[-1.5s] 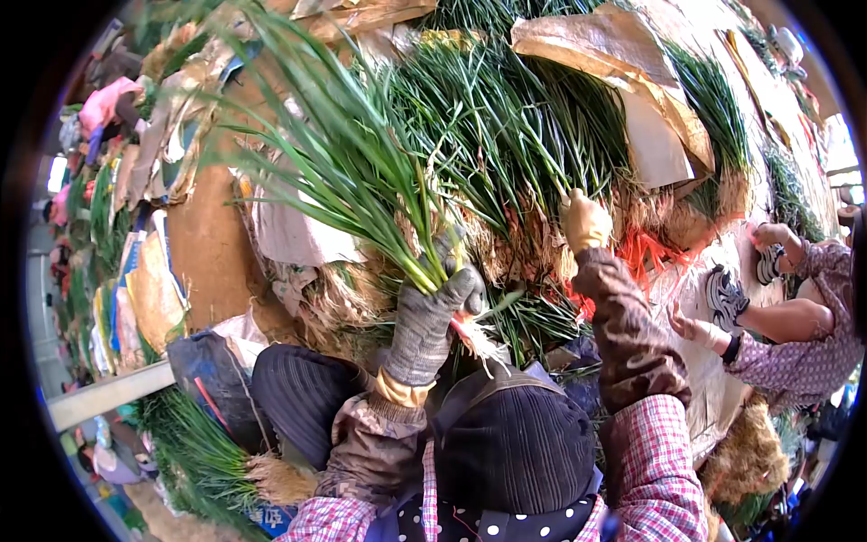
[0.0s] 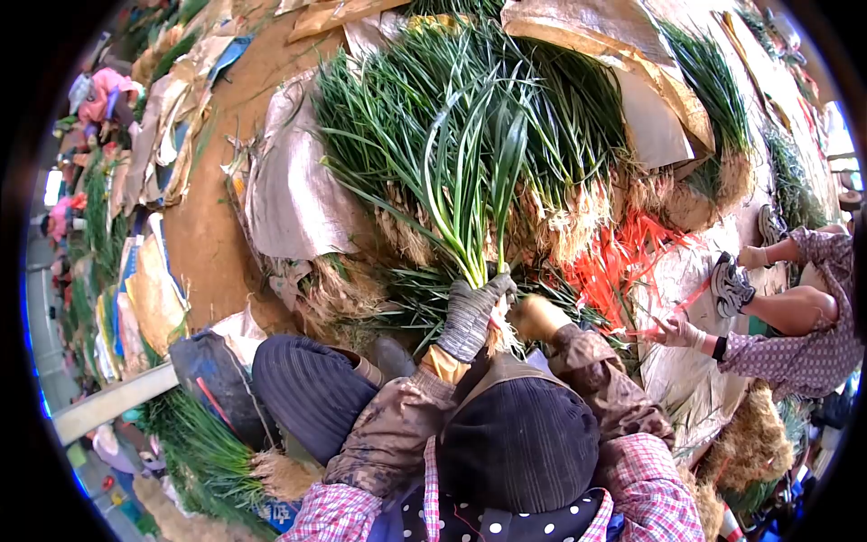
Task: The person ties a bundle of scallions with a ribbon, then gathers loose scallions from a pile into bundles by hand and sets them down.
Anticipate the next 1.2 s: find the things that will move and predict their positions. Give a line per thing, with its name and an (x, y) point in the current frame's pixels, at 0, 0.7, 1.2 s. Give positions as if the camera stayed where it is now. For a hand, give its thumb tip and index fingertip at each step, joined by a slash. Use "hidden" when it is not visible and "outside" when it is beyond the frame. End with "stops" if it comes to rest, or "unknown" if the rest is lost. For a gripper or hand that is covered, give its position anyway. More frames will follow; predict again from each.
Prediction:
bunch of green scallions: (467, 217) (491, 215) (463, 207)
left hand: (511, 278)/(510, 285) (517, 290)/(512, 288) (508, 278)/(500, 261)
right hand: (502, 300)/(509, 302) (528, 280)/(522, 277) (567, 169)/(582, 171)

